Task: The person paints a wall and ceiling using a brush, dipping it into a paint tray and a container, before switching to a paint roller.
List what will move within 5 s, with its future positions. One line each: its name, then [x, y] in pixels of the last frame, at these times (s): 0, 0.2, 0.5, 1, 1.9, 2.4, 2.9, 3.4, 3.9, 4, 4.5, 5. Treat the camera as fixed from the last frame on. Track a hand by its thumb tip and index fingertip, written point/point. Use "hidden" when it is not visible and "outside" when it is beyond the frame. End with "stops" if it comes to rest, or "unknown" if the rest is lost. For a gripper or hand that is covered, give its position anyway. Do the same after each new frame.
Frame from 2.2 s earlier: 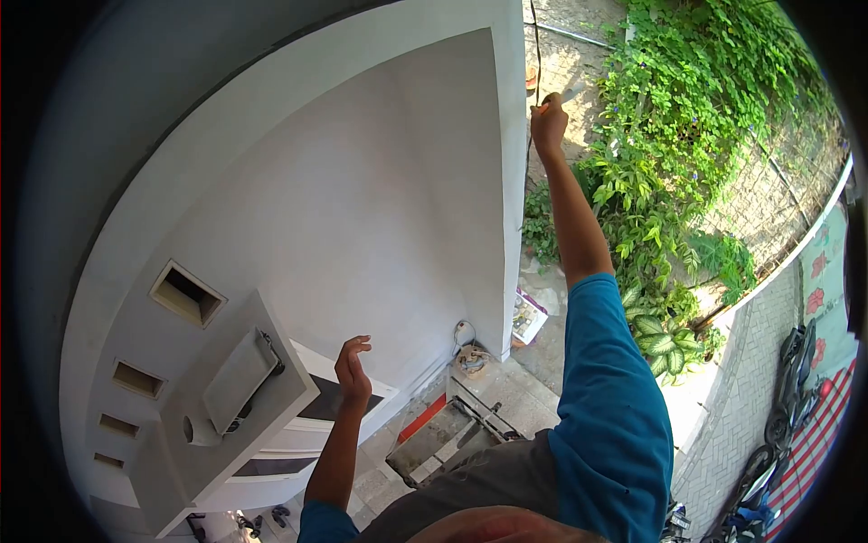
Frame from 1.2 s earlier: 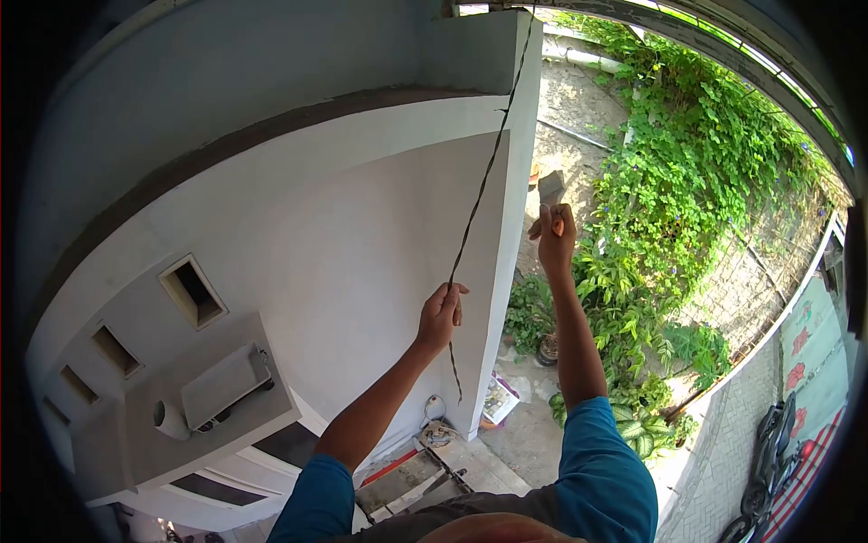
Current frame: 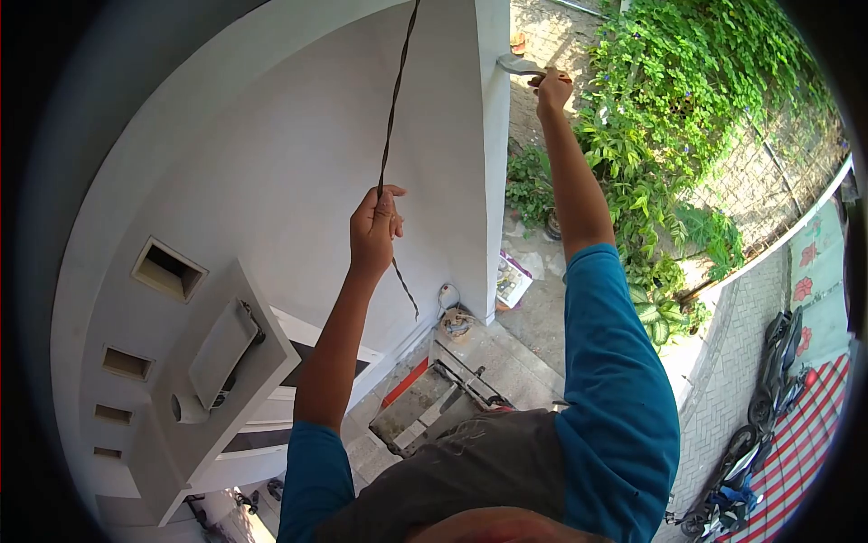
paintbrush with orange-tipped handle: [532, 69] [528, 119] [528, 1] [525, 120] [518, 167] [533, 83] [518, 175] [526, 89] [513, 127] [520, 92] [515, 178] hidden
twisted black cable: [393, 106] [396, 104] [392, 107] [397, 112] [397, 125] [390, 126] [390, 127] [390, 130] [389, 130] [388, 128] [385, 121] hidden
right hand: [549, 67]/[543, 72] [542, 104]/[537, 115] outside [544, 118]/[537, 124] [534, 163]/[530, 168] [559, 92]/[553, 93] [533, 169]/[531, 176] [550, 98]/[547, 99] [531, 125]/[527, 129] [545, 96]/[539, 98] [532, 168]/[528, 174] unknown

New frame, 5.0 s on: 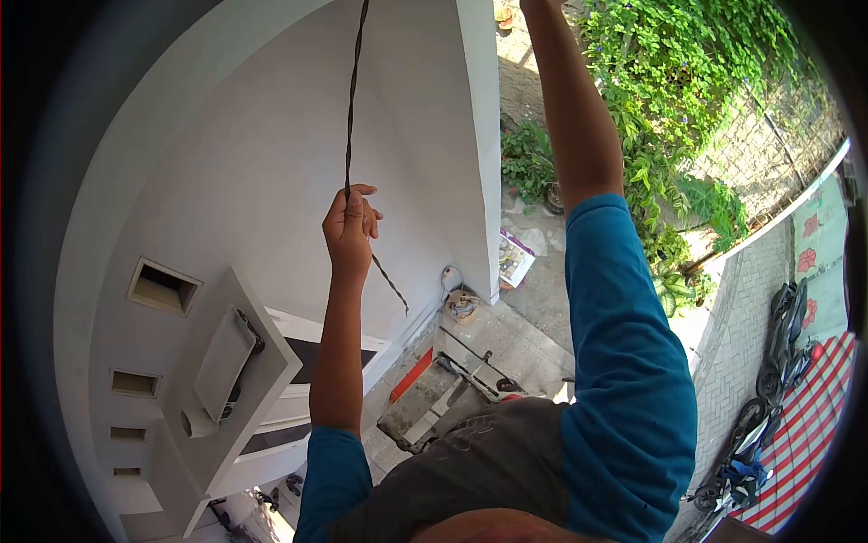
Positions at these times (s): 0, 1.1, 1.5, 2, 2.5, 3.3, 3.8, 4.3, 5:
paintbrush with orange-tipped handle: hidden [509, 24] outside [509, 113] [504, 21] outside outside outside outside
twisted black cable: hidden [369, 99] [368, 96] [374, 98] [385, 92] [337, 103] [263, 134] [290, 132] [289, 142]

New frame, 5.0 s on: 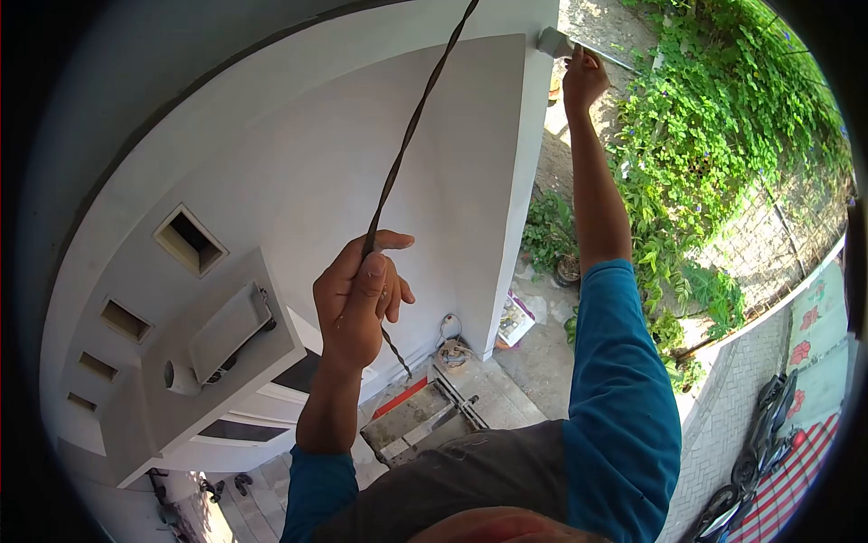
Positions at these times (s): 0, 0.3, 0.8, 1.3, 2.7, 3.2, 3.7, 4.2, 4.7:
paintbrush with orange-tipped handle: [563, 48] [525, 55] [496, 56] [307, 140] [544, 83] [333, 91] [524, 48] [324, 48] [351, 47]
twisted black cable: [407, 140] [418, 138] [416, 141] [417, 159] [466, 138] stops
left hand: [372, 254]/[407, 242] [382, 256]/[412, 244] [380, 255]/[414, 244] [390, 258]/[421, 247] [450, 400]/[440, 382] [407, 412]/[399, 403] [401, 412]/[395, 406] stops
right hand: [577, 46]/[575, 48] [549, 69]/[545, 68] [514, 72]/[510, 71] [345, 137]/[345, 140] [587, 94]/[582, 92] [355, 91]/[360, 88] [542, 47]/[540, 48] [358, 41]/[360, 41] [389, 31]/[390, 31]

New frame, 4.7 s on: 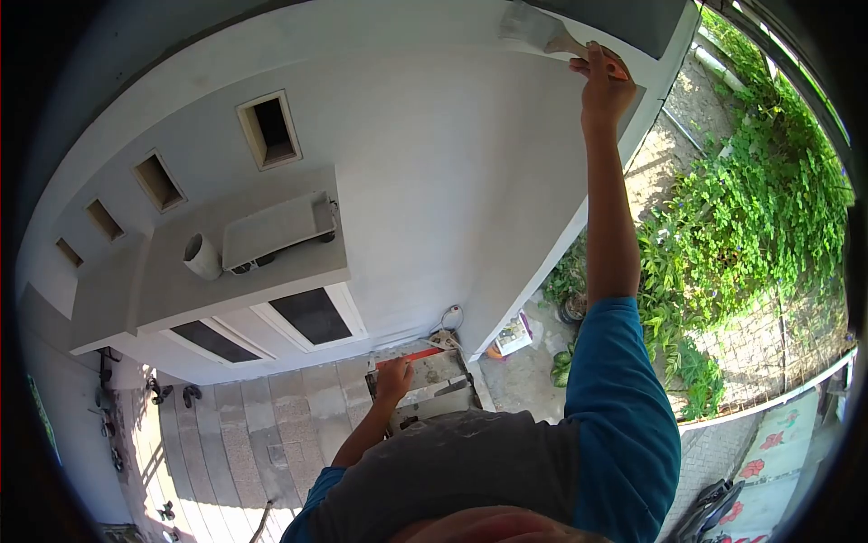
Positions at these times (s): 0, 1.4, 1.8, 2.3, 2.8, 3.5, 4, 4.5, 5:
paintbrush with orange-tipped handle: [557, 39] [630, 72] [336, 28] [602, 46] [655, 77] [452, 264] [384, 247] [316, 211] [330, 193]
left hand: [412, 366]/[407, 362] [411, 366]/[407, 362] [412, 366]/[408, 362] [410, 366]/[407, 362] [409, 366]/[405, 363] [397, 362]/[394, 356] [381, 361]/[380, 363] stops
right hand: [593, 47]/[589, 46] [640, 67]/[637, 71] [340, 30]/[355, 29] [620, 49]/[619, 50] [662, 73]/[663, 75] [481, 259]/[476, 261] [413, 242]/[411, 242] [322, 216]/[323, 213] [344, 174]/[344, 177]

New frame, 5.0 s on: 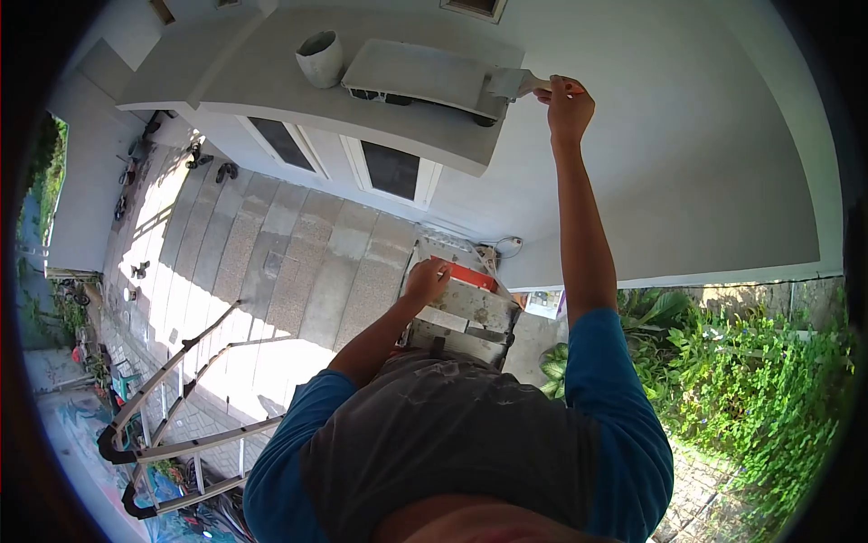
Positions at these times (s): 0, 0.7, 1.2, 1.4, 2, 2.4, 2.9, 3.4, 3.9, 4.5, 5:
paintbrush with orange-tipped handle: [526, 84] [488, 122] [477, 141] [478, 141] [365, 13] [320, 28] [309, 30] [303, 20] [431, 4] [416, 61] [460, 68]
right hand: [556, 79]/[550, 80] [534, 129]/[526, 126] [519, 147]/[511, 146] [520, 148]/[512, 147] outside/[411, 1] outside [302, 8]/[312, 11] outside outside [419, 21]/[431, 30] [501, 56]/[495, 59]

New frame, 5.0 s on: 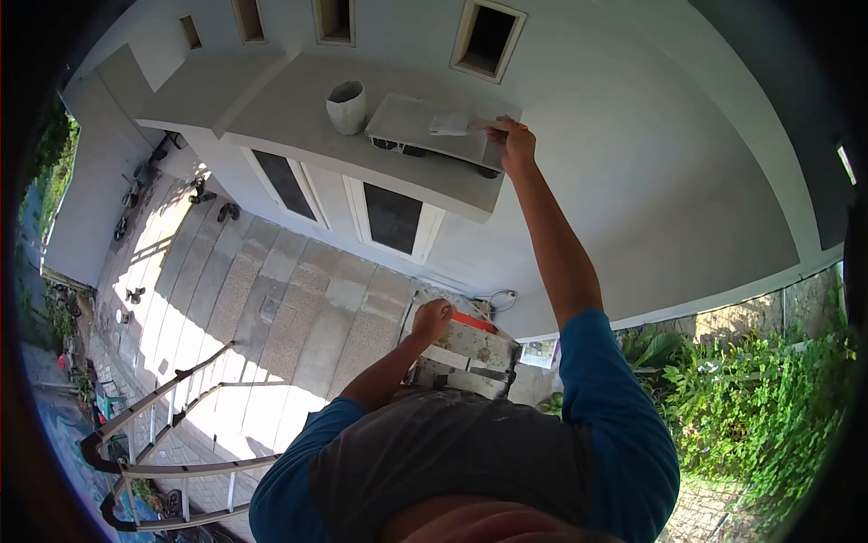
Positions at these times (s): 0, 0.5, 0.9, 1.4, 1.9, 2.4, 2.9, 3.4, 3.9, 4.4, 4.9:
paintbrush with orange-tipped handle: [469, 125] [493, 138] [491, 140] [522, 99] outside [679, 155] [670, 160] [641, 141] [628, 5] outside outside
left hand: [454, 309]/[449, 310] [454, 309]/[447, 308] [453, 309]/[447, 309] [452, 312]/[447, 306] [453, 316]/[450, 301] [648, 203]/[649, 199] [671, 176]/[657, 201] [635, 154]/[626, 176] [612, 21]/[582, 21] outside outside
right hand: [505, 115]/[499, 117] [509, 125]/[504, 130] [513, 129]/[512, 135] [556, 125]/[544, 120] [625, 31]/[622, 26] [663, 185]/[682, 175] [634, 194]/[655, 187] [606, 201]/[632, 187] [566, 265]/[585, 247] [565, 268]/[582, 251] [565, 273]/[578, 260]

